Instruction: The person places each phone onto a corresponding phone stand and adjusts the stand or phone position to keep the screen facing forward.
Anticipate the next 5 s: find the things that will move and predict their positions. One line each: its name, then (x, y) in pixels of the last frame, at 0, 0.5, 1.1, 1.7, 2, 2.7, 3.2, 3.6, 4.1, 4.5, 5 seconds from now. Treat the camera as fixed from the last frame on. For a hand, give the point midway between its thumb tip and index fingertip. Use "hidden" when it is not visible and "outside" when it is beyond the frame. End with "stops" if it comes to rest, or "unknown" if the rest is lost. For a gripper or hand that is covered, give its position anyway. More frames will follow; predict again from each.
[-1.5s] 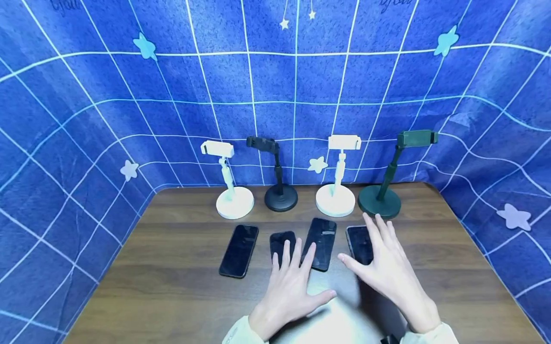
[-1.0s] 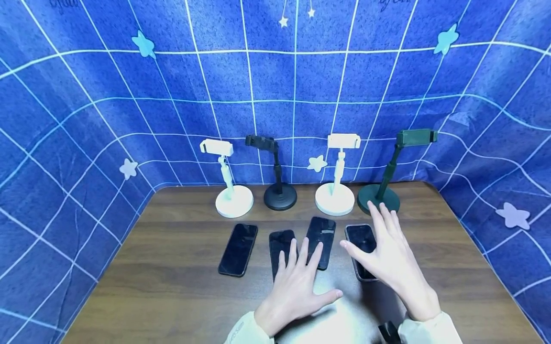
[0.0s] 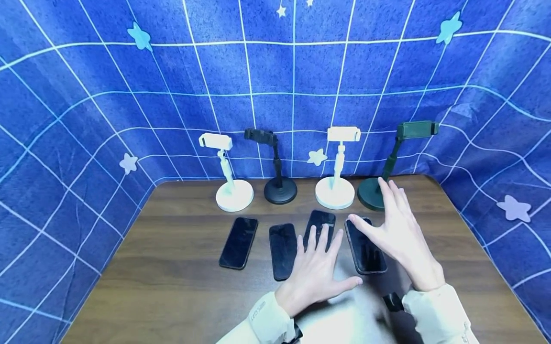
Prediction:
left hand: (345, 252) (349, 247) (360, 244) (373, 235) (379, 231) (375, 216) (381, 218) (386, 224) unknown
right hand: (361, 197) (366, 187) (376, 175) (386, 168) (390, 163) (395, 157) (388, 157) stops

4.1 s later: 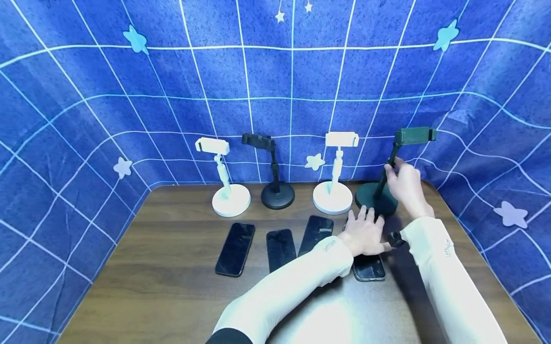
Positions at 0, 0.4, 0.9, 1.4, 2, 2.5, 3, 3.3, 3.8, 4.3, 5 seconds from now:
dark green phone stand: (387, 173) (387, 173) (388, 175) (388, 179) (385, 184) (381, 189) (379, 193) (376, 196) (374, 199) stops
black phone with clear case: (365, 253) (365, 253) (365, 253) (365, 253) (364, 253) (361, 260) (360, 266) (360, 271) (359, 275) stops
right hand: (383, 161) (383, 162) (384, 164) (385, 169) (383, 176) (378, 181) (376, 186) (373, 189) (370, 192) stops

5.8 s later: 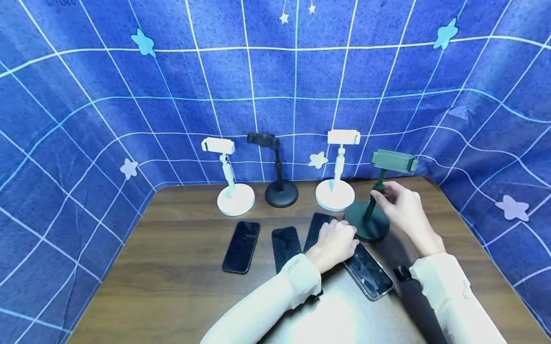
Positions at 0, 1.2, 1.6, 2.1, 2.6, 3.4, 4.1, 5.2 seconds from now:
left hand: (350, 238) (346, 228) (348, 235) (344, 246) (338, 251) (338, 251) (339, 245) (340, 245)
right hand: (368, 190) (374, 239) (373, 262) (368, 275) (365, 280) stops

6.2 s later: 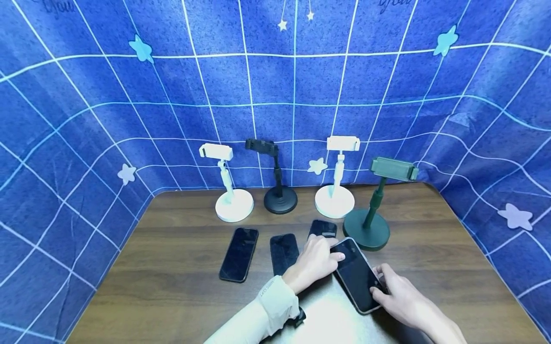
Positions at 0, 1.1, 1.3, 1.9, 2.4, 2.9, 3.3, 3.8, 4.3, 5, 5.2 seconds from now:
black phone with clear case: (357, 275) (352, 262) (349, 258) (344, 247) (339, 238) (334, 228) (328, 218) (323, 212) (320, 211) (323, 210) (325, 209)
left hand: (335, 248) (330, 236) (327, 233) (321, 219) (317, 218) (314, 226) (311, 226) (308, 225) (308, 224) (310, 219) (312, 220)
right hand: (365, 281) (358, 267) (355, 262) (352, 252) (347, 243) (341, 235) (336, 227) (332, 223) stops

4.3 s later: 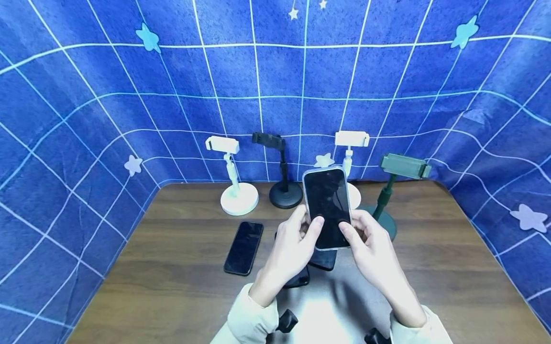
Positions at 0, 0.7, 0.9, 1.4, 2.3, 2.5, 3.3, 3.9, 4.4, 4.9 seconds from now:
black phone with clear case: (328, 208) (331, 207) (334, 206) (329, 206) (328, 208) (328, 208) (320, 203) (323, 201) (328, 199) (330, 196)
left hand: (315, 221) (318, 216) (320, 217) (315, 216) (311, 216) (310, 216) (303, 213) (305, 215) (310, 213) (314, 215)
right hand: (336, 220) (337, 220) (339, 219) (334, 219) (331, 221) (331, 222) (320, 230) (326, 231) (329, 228) (332, 226)

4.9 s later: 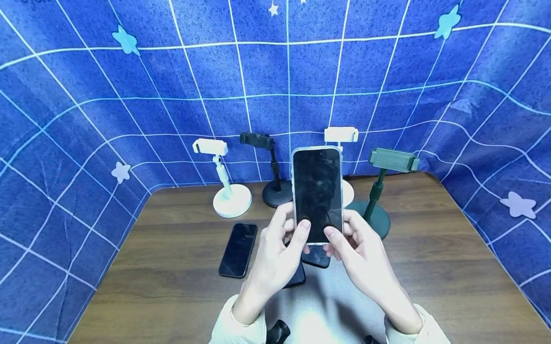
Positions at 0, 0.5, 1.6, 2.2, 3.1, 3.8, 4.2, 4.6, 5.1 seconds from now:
black phone with clear case: (318, 195) (317, 196) (327, 202) (335, 204) (338, 210) (324, 219) (318, 219) (320, 217) (333, 215)
left hand: (302, 215) (302, 219) (305, 219) (308, 220) (317, 230) (308, 220) (301, 219) (302, 218) (307, 211)
right hand: (321, 225) (319, 225) (340, 208) (342, 222) (341, 218) (331, 222) (324, 223) (324, 225) (339, 222)

